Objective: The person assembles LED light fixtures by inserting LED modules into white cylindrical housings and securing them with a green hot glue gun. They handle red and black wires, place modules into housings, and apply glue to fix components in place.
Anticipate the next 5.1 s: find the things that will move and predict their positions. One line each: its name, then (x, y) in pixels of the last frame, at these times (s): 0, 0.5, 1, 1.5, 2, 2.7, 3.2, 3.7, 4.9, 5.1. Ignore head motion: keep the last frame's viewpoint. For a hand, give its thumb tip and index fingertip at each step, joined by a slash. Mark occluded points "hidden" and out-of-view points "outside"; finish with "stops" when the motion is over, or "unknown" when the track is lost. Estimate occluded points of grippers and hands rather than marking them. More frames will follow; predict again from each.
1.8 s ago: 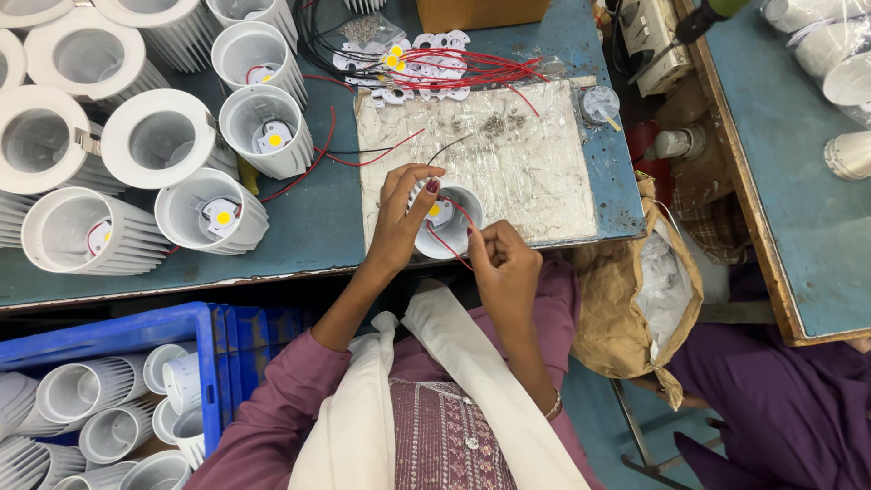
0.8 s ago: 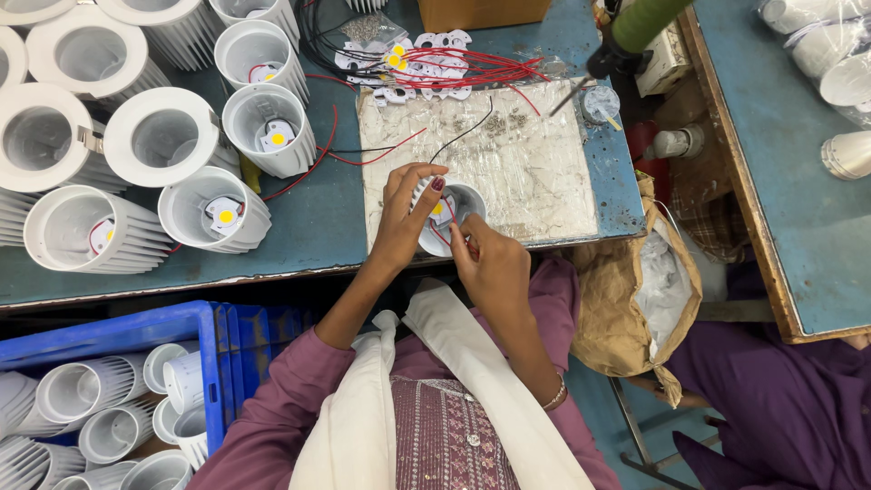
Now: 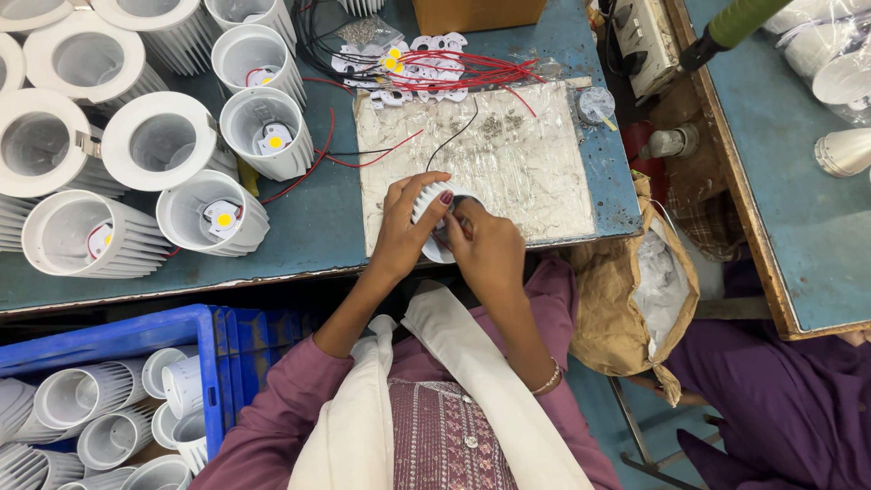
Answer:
white finned housing with wired LED: (441, 218) (448, 222) (442, 221) (426, 199) (423, 204) (424, 220) (423, 223) (415, 218) (406, 217) (403, 217)
left hand: (446, 201)/(444, 180) (458, 225)/(451, 191) (409, 189)/(416, 177) (396, 168)/(381, 155) (387, 144)/(376, 123) (405, 175)/(413, 164) (401, 174)/(411, 162) (349, 119)/(347, 117) (388, 222)/(400, 174) (387, 221)/(400, 175)
right hand: (448, 219)/(458, 220) (451, 230)/(454, 226) (442, 224)/(443, 212) (465, 202)/(476, 167) (447, 207)/(446, 171) (444, 231)/(448, 188) (441, 237)/(446, 191) (437, 231)/(434, 188) (422, 232)/(432, 186) (431, 221)/(438, 191)

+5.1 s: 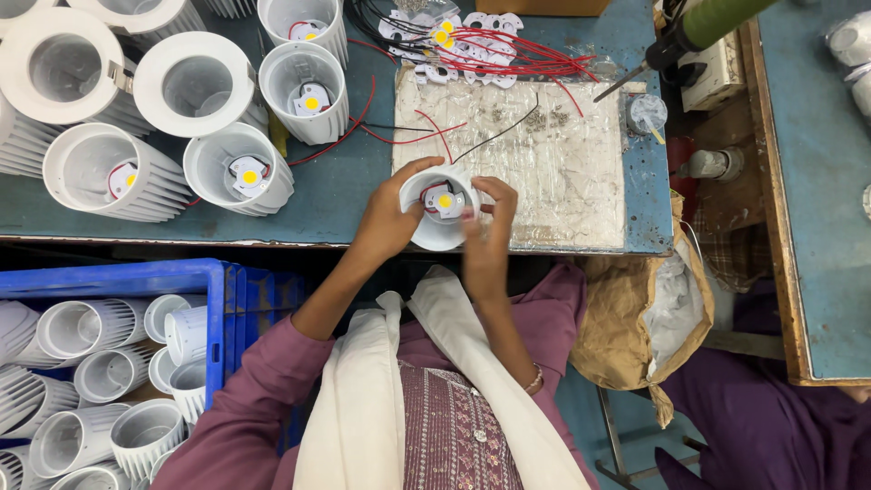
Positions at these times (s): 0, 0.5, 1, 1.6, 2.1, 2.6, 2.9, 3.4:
left hand: (419, 207)/(440, 161) (418, 221)/(445, 173) (421, 208)/(437, 169) (419, 204)/(437, 164) (416, 202)/(438, 165) (422, 192)/(433, 164) (424, 189)/(433, 165) (429, 192)/(437, 164)
right hand: (469, 215)/(480, 185) (478, 170)/(464, 168) (472, 158)/(467, 156) (472, 150)/(469, 157) (479, 153)/(477, 158) (485, 157)/(487, 162) (494, 155)/(492, 163) (500, 149)/(498, 155)

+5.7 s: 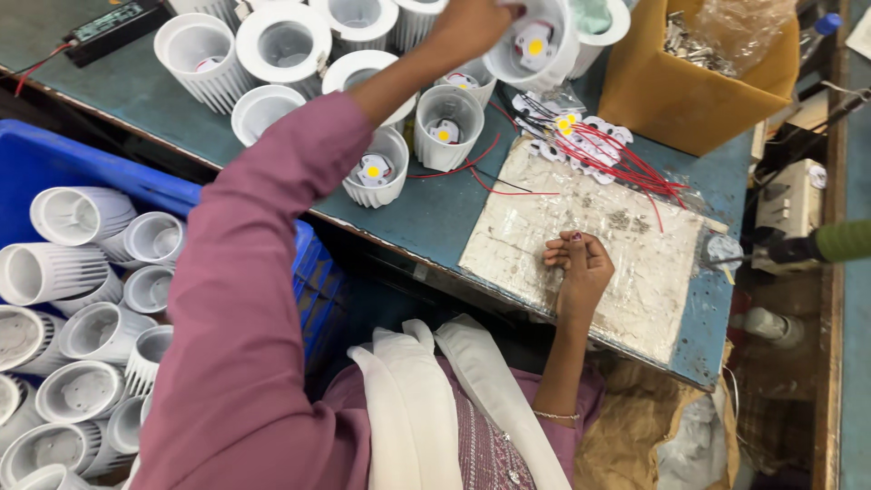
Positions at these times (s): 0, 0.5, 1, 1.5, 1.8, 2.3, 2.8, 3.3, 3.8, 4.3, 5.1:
white finned housing with wired LED: (531, 41) (539, 47) (532, 58) (544, 44) stops
white finned cylindrical housing: (236, 275) (236, 275) (236, 275) (236, 275) (236, 275) (238, 285) (197, 190) (621, 243) (603, 248) (596, 244) (596, 244)
LED chip with red and black wires: hidden hidden hidden hidden hidden hidden hidden (591, 106) (611, 115) (681, 327) (588, 324)
thin paste applicator stick: (728, 272) (728, 272) hidden hidden hidden hidden hidden hidden hidden hidden (758, 256)
left hand: (515, 8)/(511, 2) (537, 24)/(533, 16) outside (257, 98)/(272, 84) (113, 264)/(93, 289) (252, 260)/(199, 251) (238, 227)/(175, 127) (602, 113)/(608, 87) (616, 95)/(615, 95) (662, 329)/(674, 326) (580, 319)/(594, 317)
right hand: (577, 233)/(563, 234) (575, 233)/(559, 235) (576, 235)/(562, 235) (573, 244)/(563, 244) (562, 236)/(556, 237) (558, 230)/(551, 230) (528, 265)/(536, 237) (579, 257)/(660, 229) (598, 270)/(664, 236) (669, 348)/(689, 328) (762, 260)/(767, 258)

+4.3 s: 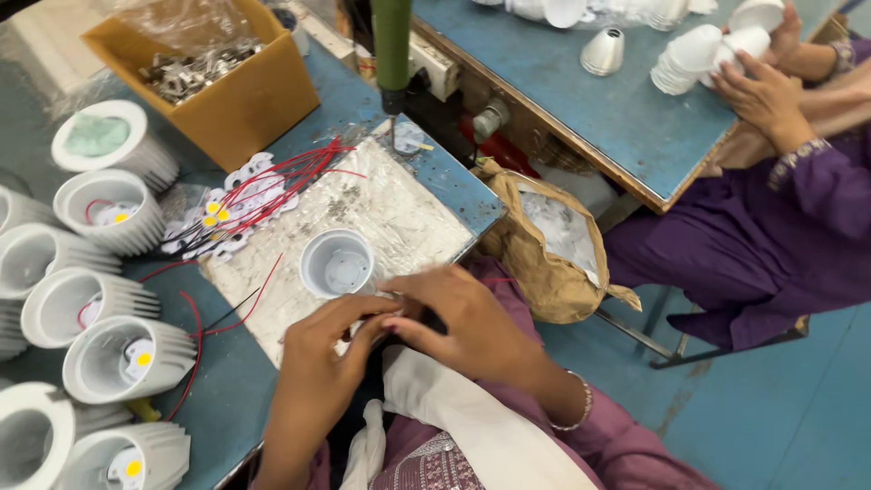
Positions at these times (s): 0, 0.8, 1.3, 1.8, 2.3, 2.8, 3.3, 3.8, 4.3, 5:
LED chip with red and black wires: (388, 302) (398, 319) (396, 320) (395, 322) (394, 321) (394, 316) (437, 259) (433, 253) (428, 244) (425, 245)
thin paste applicator stick: hidden (408, 140) (406, 143) (413, 144) (419, 143) (417, 133) (419, 138) (419, 140) (426, 143) (445, 238)
left hand: (382, 320)/(387, 306) (390, 327)/(395, 310) (389, 327)/(393, 312) (389, 329)/(391, 313) (389, 329)/(392, 312) (389, 323)/(394, 307) (425, 263)/(434, 249) (421, 257)/(429, 244) (417, 251)/(419, 237) (413, 250)/(405, 233)
right hand: (398, 328)/(394, 293) (412, 137)/(411, 134) (410, 142)/(408, 141) (419, 136)/(415, 139) (421, 140)/(420, 143) (429, 130)/(429, 130) (431, 138)/(427, 139) (428, 140)/(430, 136) (440, 144)/(435, 145) (457, 234)/(453, 234)

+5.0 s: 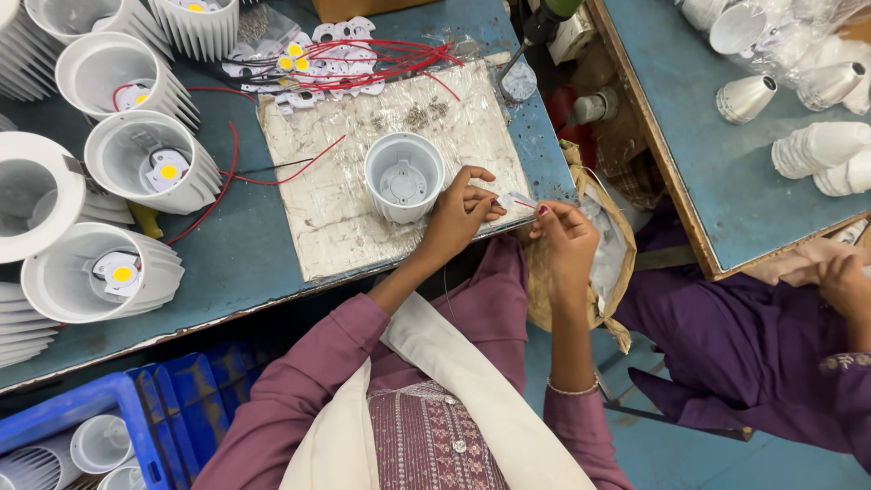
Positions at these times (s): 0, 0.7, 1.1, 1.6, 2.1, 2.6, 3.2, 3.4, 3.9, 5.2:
LED chip with red and black wires: (505, 201) (501, 202) (504, 200) (504, 200) (504, 200) (505, 200) (505, 201) (505, 199) (506, 198) (483, 238)
thin paste applicator stick: (524, 204) (505, 212) (518, 209) (509, 209) (509, 213) (507, 211) (503, 216) (511, 210) (513, 211) (531, 82)
left hand: (491, 200)/(492, 179) (491, 199)/(489, 178) (491, 200)/(489, 180) (493, 200)/(490, 179) (491, 199)/(488, 178) (491, 198)/(487, 177) (490, 198)/(484, 176) (491, 197)/(484, 174) (491, 197)/(485, 174) (462, 240)/(470, 214)
right hand: (546, 208)/(540, 205) (511, 230)/(514, 221) (533, 222)/(534, 215) (520, 226)/(522, 217) (525, 233)/(525, 223) (517, 235)/(520, 222) (513, 240)/(515, 233) (528, 227)/(532, 218) (533, 227)/(535, 217) (509, 241)/(490, 225)

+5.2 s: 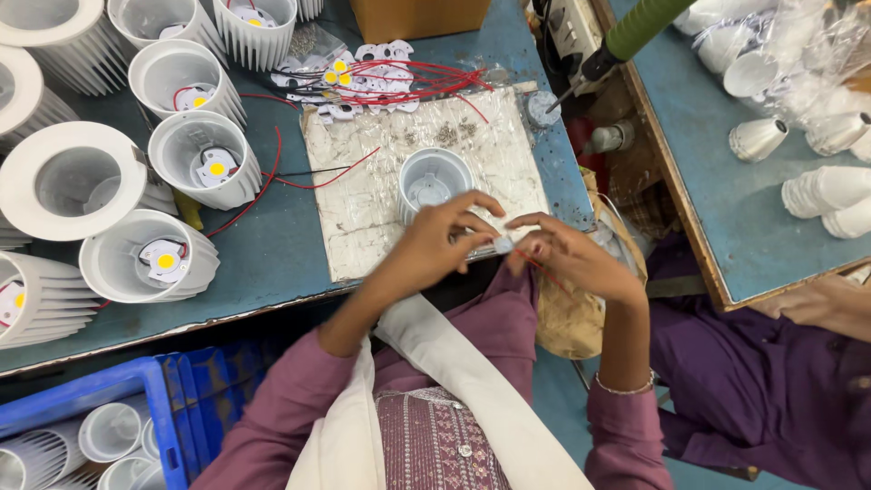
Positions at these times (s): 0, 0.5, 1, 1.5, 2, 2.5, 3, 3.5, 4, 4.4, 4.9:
white finned cylindrical housing: (435, 184) (435, 184) (435, 184) (435, 184) (428, 210) (431, 218) (434, 212) (431, 216) (429, 220) (418, 233) (431, 230)
LED chip with red and black wires: (504, 244) (434, 188) (433, 191) (432, 200) (425, 217) (423, 226) (423, 221) (426, 223) (423, 230) (416, 239) (427, 242)
white plastic LED holder: hidden hidden hidden hidden hidden (426, 113) (428, 115) (429, 224) (423, 232) (416, 242) (430, 243)
left hand: (485, 244)/(494, 220) (415, 188)/(431, 135) (416, 174)/(440, 121) (426, 277)/(410, 211) (439, 252)/(417, 171) (437, 264)/(414, 180) (437, 258)/(416, 178) (439, 260)/(419, 181) (443, 262)/(406, 188) (399, 229)/(407, 206) (416, 230)/(419, 210)
right hand: (528, 248)/(510, 233) (491, 210)/(443, 186) (467, 207)/(433, 189) (476, 210)/(435, 199) (469, 225)/(430, 226) (423, 123)/(428, 110) (417, 125)/(433, 107) (427, 239)/(451, 221) (460, 267)/(471, 212) (403, 271)/(437, 213) (403, 270)/(443, 210)

